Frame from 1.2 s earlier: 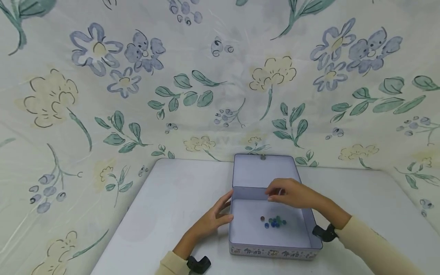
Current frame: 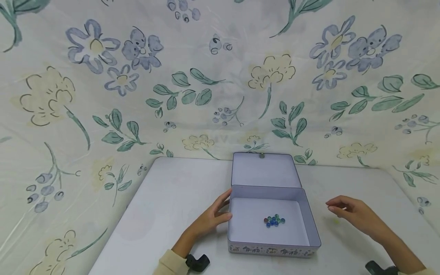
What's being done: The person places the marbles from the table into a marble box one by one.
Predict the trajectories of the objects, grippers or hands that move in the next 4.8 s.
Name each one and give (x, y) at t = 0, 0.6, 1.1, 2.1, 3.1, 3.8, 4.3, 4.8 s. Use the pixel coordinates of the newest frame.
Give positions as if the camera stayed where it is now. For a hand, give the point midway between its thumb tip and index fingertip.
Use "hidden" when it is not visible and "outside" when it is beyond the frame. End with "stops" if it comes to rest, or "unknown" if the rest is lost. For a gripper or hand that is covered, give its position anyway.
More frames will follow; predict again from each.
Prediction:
pale yellow-green glass marble: (335, 222) (335, 222) (335, 222) (334, 220) (322, 203) (291, 191) (270, 192) (262, 195)
right hand: (313, 205) (318, 214) (319, 217) (319, 218) (307, 201) (277, 191) (258, 192) (248, 195)

